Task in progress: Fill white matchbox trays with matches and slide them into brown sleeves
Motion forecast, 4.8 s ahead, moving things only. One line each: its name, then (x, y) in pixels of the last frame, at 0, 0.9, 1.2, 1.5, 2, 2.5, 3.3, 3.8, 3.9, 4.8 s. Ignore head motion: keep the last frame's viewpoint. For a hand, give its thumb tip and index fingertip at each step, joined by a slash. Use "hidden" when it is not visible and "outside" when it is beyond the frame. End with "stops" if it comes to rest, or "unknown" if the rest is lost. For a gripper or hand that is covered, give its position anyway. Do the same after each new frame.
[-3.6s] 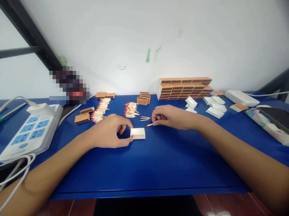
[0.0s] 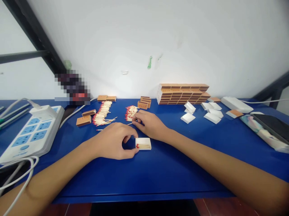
white matchbox tray: (143, 143) (134, 127) (138, 132) (141, 138) (142, 140) (143, 136) (139, 137) (142, 136) (142, 135) (141, 132)
small pile of red-tipped matches: (131, 113) (131, 113) (131, 113) (130, 116) (135, 117) (145, 118) stops
left hand: (136, 150)/(134, 144) (132, 133)/(129, 131) (133, 138)/(131, 134) (134, 144)/(133, 139) (135, 146)/(134, 141) (137, 143)/(135, 137) (137, 143)/(135, 139) (136, 141)/(136, 135) (135, 140)/(136, 134) (134, 138)/(135, 132)
right hand: (134, 122)/(135, 123) (140, 127)/(140, 129) (135, 118)/(137, 116) (123, 108)/(127, 108) (126, 118)/(128, 116) (145, 120)/(145, 121) (141, 142)/(144, 142) (152, 125)/(156, 125) (149, 125)/(154, 127) (151, 125)/(154, 127)

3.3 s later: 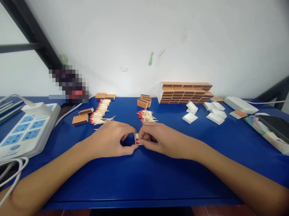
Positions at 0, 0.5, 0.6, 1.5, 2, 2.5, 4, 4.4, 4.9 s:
white matchbox tray: (138, 139) (141, 137) (140, 136) (140, 133) stops
left hand: (135, 145)/(134, 140) (134, 142)/(134, 136) (134, 141)/(134, 135) stops
right hand: (139, 143)/(143, 144) (151, 125)/(156, 125) (149, 126)/(154, 127) (150, 126)/(154, 128) (146, 129)/(147, 131) (151, 125)/(156, 128) (146, 126)/(147, 128) (148, 124)/(149, 126) (153, 122)/(156, 125)

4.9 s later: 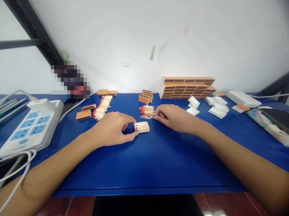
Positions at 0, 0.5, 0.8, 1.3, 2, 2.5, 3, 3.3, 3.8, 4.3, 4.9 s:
right hand: (156, 117)/(158, 120) (147, 119)/(149, 119) (148, 118)/(150, 120) (150, 116)/(153, 119) (149, 119)/(152, 122) (160, 114)/(161, 116) (153, 118)/(156, 120) (152, 117)/(154, 120) (147, 123)/(149, 126) (154, 115)/(158, 117) (154, 123)/(157, 124)

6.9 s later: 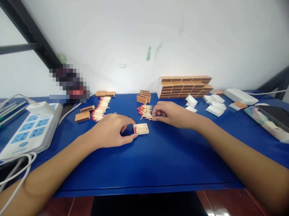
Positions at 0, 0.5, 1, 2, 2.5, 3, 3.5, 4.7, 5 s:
right hand: (154, 118)/(155, 118) (154, 118)/(158, 119) (155, 120)/(158, 118) (147, 121)/(154, 122) (153, 121)/(155, 118) (154, 117)/(158, 120) (153, 122)/(156, 122) (148, 118)/(155, 120) (154, 115)/(158, 118)

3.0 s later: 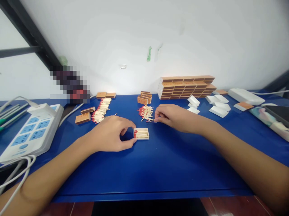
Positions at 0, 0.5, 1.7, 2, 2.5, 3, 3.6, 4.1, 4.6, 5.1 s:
right hand: (156, 119)/(159, 121) (154, 123)/(158, 123) (149, 119)/(156, 121) (155, 116)/(159, 120) (152, 119)/(156, 122) (151, 121)/(155, 124) (150, 116)/(153, 119) (153, 118)/(156, 121) (151, 120)/(153, 121) (150, 120)/(152, 121)

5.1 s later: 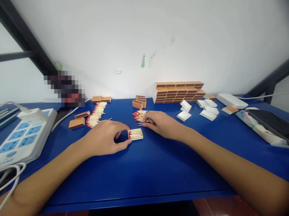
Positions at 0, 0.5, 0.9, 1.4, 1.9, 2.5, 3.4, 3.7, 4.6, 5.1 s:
right hand: (144, 124)/(146, 126) (141, 127)/(143, 131) (149, 121)/(152, 123) (147, 123)/(151, 125) (141, 129)/(142, 133) (141, 131)/(145, 134) (138, 134)/(142, 136) (139, 134)/(142, 136) (141, 134)/(142, 137) (142, 135)/(144, 139)

